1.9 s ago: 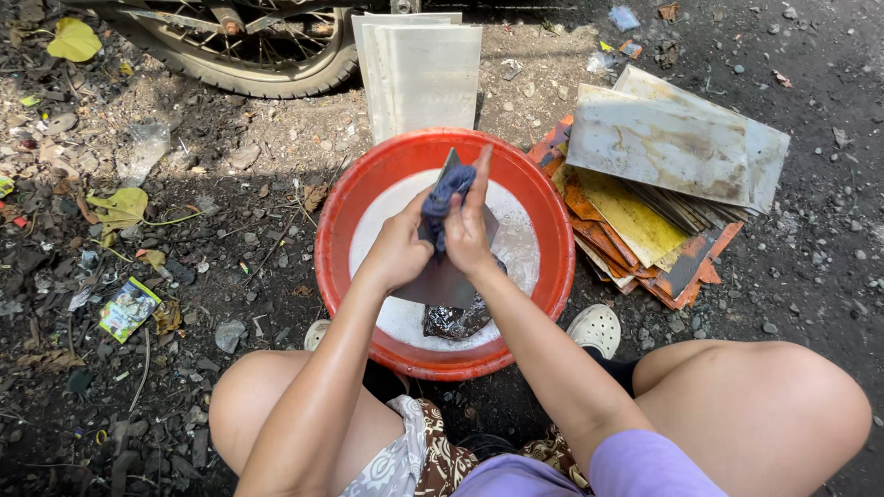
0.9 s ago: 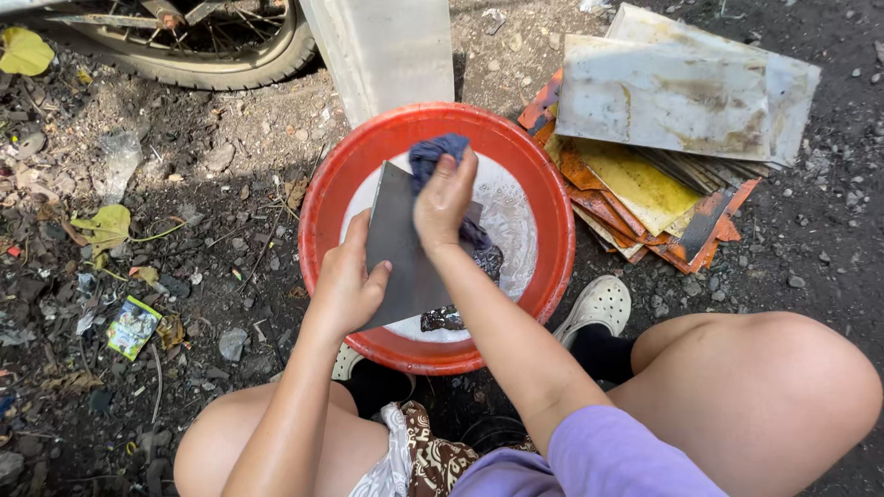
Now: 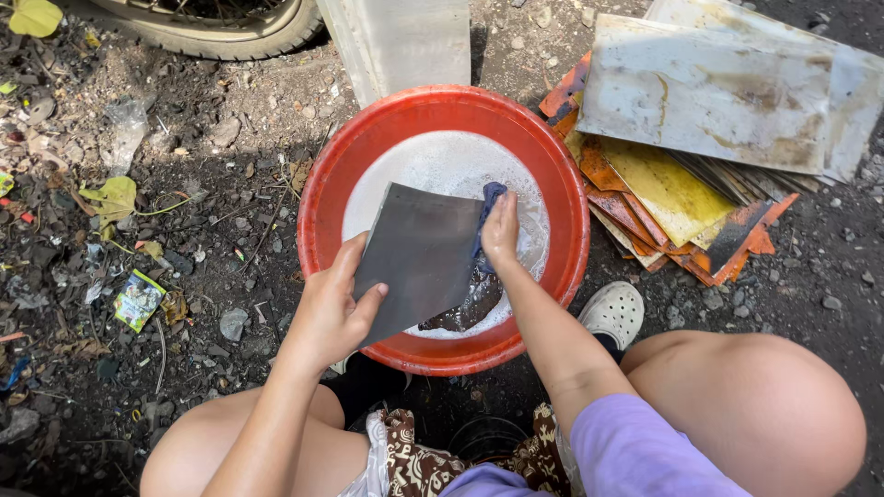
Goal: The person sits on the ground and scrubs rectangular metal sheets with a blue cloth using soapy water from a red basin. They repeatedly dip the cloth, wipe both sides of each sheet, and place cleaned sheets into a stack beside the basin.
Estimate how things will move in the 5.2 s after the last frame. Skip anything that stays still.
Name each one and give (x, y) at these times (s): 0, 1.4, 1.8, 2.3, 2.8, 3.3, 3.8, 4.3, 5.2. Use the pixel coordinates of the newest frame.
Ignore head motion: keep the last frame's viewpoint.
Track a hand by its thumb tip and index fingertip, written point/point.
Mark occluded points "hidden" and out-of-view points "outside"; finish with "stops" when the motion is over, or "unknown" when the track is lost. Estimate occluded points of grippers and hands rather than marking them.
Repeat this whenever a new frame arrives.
grey metal sheet: (414, 260) (420, 69) (409, 52) stops
stained grey metal sheet: (706, 94) (706, 94) (706, 94) (720, 94) (648, 76) (399, 196) (350, 228) (331, 303) (349, 260)
blue cloth: (490, 207) (531, 217) (531, 217) (531, 217) (531, 217) (517, 214) (504, 237) (414, 223) (331, 204)
left hand: (380, 290)/(366, 233) (395, 44)/(401, 42) (484, 140)/(489, 127) (594, 129)/(592, 122) (501, 115)/(503, 103) (290, 243)/(288, 229) (302, 280)/(296, 268) (318, 213)/(328, 213) (308, 238)/(300, 209)
right hand: (496, 195)/(502, 187) (578, 146)/(575, 152) (535, 165)/(537, 158) (561, 191)/(556, 182) (565, 197)/(563, 188) (516, 237)/(512, 212) (503, 249)/(507, 235) (448, 203)/(445, 179) (346, 226)/(362, 195)

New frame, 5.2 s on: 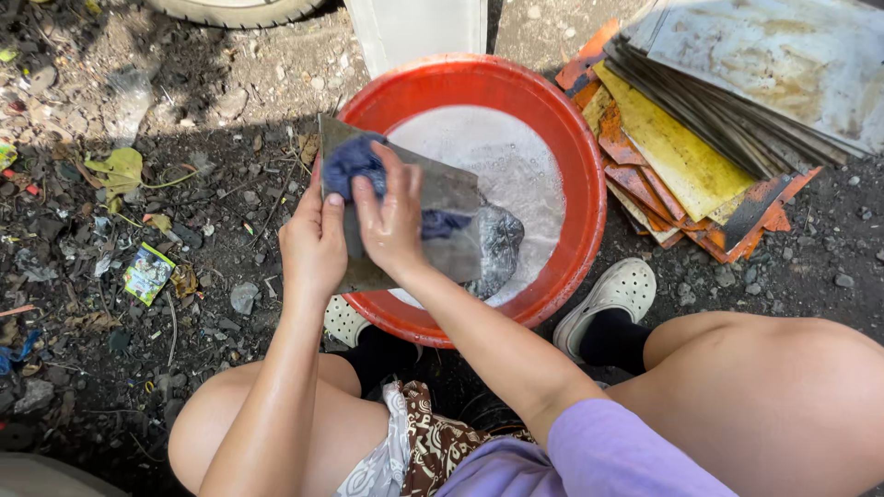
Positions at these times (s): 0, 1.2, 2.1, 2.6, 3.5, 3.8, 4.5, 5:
stained grey metal sheet: (407, 214) (392, 246) (404, 200) (390, 215) (386, 261) (373, 247) (376, 189) (379, 183)
blue cloth: (356, 166) (471, 256) (492, 222) (490, 225) (436, 226) (407, 194) (399, 172) (475, 217)
left hand: (334, 200)/(324, 170) (325, 198)/(334, 190) (339, 208)/(338, 194) (338, 212)/(336, 199) (363, 199)/(358, 177) (363, 197)/(349, 167) (335, 206)/(318, 179) (341, 199)/(327, 170)
right hand: (368, 190)/(385, 158) (457, 270)/(463, 255) (473, 216)/(477, 206) (476, 243)/(479, 244) (431, 218)/(433, 198) (412, 207)/(411, 186) (410, 203)/(407, 189) (470, 243)/(469, 232)

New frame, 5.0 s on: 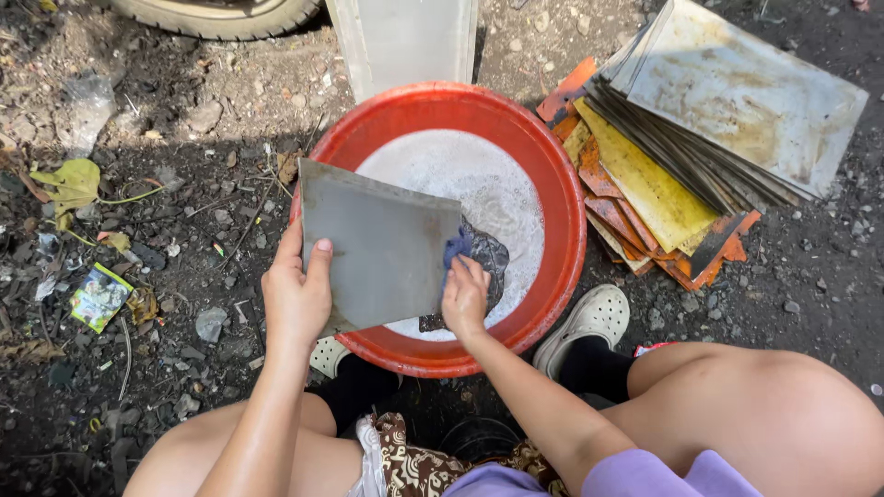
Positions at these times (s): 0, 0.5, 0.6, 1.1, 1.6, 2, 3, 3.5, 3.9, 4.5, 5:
stained grey metal sheet: (380, 251) (383, 251) (381, 248) (382, 259) (386, 276) (400, 274) (399, 243) (439, 251) (450, 250) (460, 226) (512, 175)
blue cloth: (457, 248) (386, 193) (404, 177) (396, 236) (439, 276) (322, 158) (466, 205) (516, 232) (543, 255) (544, 289) (526, 274)
left hand: (328, 236)/(313, 205) (340, 244)/(324, 212) (336, 242)/(318, 207) (332, 251)/(310, 218) (331, 258)/(310, 216) (338, 239)/(335, 206) (341, 234)/(339, 209) (397, 243)/(393, 219) (348, 227)/(340, 204) (385, 228)/(390, 212) (387, 241)/(353, 233)
right hand: (451, 272)/(450, 260) (388, 214)/(387, 198) (411, 213)/(410, 199) (390, 265)/(387, 248) (433, 290)/(430, 275) (349, 196)/(339, 176) (476, 214)/(469, 203) (485, 221)/(488, 206) (528, 220)/(527, 218) (515, 259)/(515, 239) (540, 232)/(531, 231)

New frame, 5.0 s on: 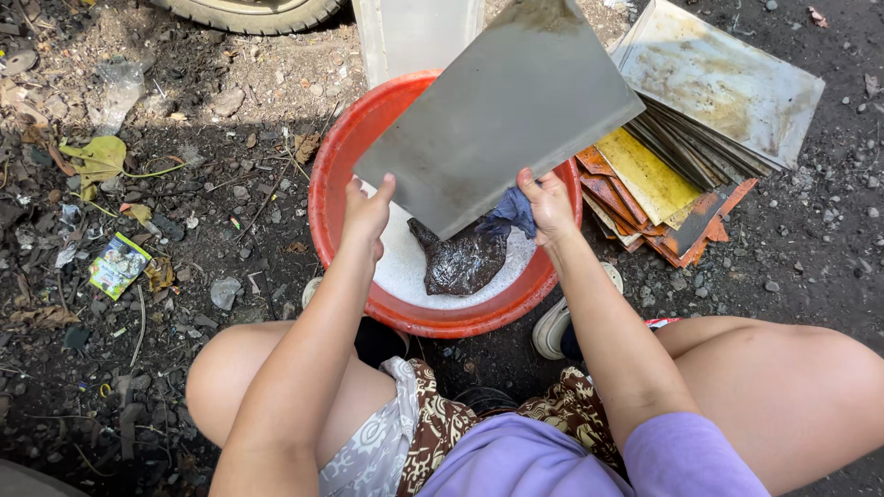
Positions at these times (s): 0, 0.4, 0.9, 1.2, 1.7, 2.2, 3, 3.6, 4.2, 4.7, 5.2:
stained grey metal sheet: (500, 117) (409, 143) (389, 186) (393, 194) (397, 203) (396, 207) (400, 209) (400, 205) (400, 203) (402, 211) (401, 211)
blue cloth: (511, 211) (487, 219) (491, 195) (490, 191) (488, 182) (424, 179) (448, 194) (430, 168) (466, 229) (399, 221) (390, 208)
left hand: (390, 173)/(356, 173) (334, 156)/(333, 156) (329, 151)/(332, 159) (338, 161)/(340, 172) (357, 176)/(327, 133) (358, 184)/(330, 139) (364, 181)/(330, 129) (363, 184)/(330, 136) (362, 177)/(338, 140) (348, 156)/(349, 133) (350, 162)/(343, 134)
right hand: (523, 171)/(516, 172) (469, 204)/(468, 197) (499, 219)/(481, 186) (498, 246)/(487, 220) (501, 192)/(485, 158) (428, 181)/(431, 154) (451, 181)/(458, 167) (431, 160)/(435, 147) (464, 247)/(468, 235) (405, 237)/(415, 207) (386, 224)/(399, 197)

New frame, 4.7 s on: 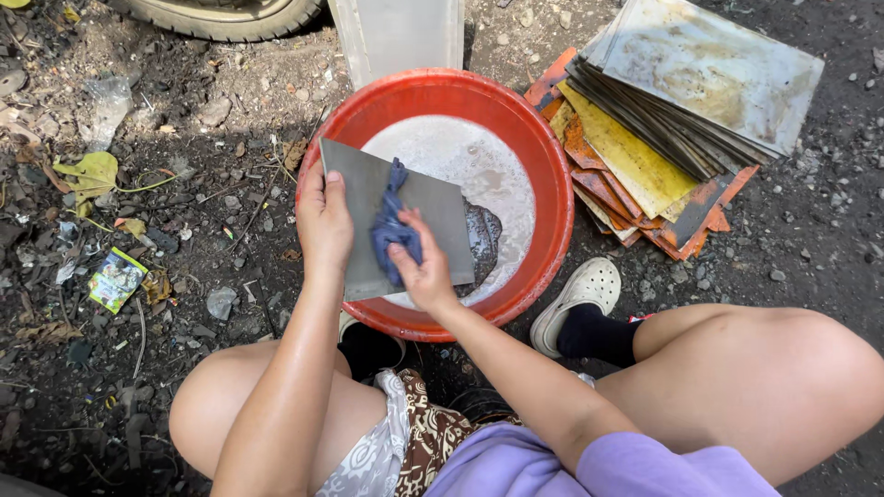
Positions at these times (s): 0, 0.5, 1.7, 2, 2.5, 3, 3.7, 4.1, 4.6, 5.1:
stained grey metal sheet: (394, 224) (391, 225) (443, 189) (418, 200) (374, 246) (379, 230) (389, 223) (373, 215) (383, 216) (380, 222)
blue cloth: (394, 232) (383, 221) (536, 229) (543, 215) (494, 190) (502, 204) (347, 190) (423, 176) (384, 170) (456, 232)
left hand: (334, 173)/(334, 149) (336, 180)/(328, 152) (419, 176)/(432, 156) (419, 231)/(439, 233) (309, 216)/(288, 177) (307, 209)/(280, 178) (312, 185)/(314, 160) (314, 186)/(305, 164) (338, 190)/(309, 161) (338, 194)/(309, 157)
right hand: (400, 249)/(409, 217) (380, 237)/(392, 208) (549, 219)/(547, 214) (559, 204)/(555, 199) (505, 200)/(499, 193) (504, 232)/(505, 219) (345, 206)/(336, 173) (417, 177)/(418, 163) (394, 177)/(387, 148) (441, 227)/(445, 212)

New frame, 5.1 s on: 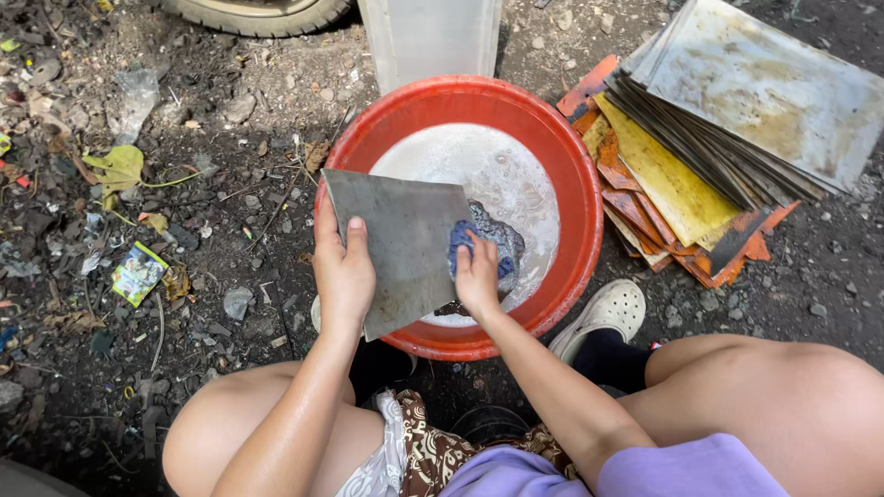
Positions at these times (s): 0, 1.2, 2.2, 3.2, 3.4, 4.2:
stained grey metal sheet: (398, 248) (403, 236) (407, 237) (412, 243) (415, 236) (404, 225)
blue cloth: (477, 248) (458, 258) (427, 180) (454, 272) (437, 271) (511, 161)
left hand: (355, 218)/(327, 176) (361, 219)/(335, 183) (370, 222)/(329, 181) (372, 228)/(335, 186) (376, 222)/(342, 179) (357, 215)/(330, 179)
right hand: (461, 243)/(467, 227) (460, 280)/(456, 254) (435, 192)/(432, 170) (463, 295)/(457, 268) (446, 294)/(435, 265) (516, 165)/(510, 152)

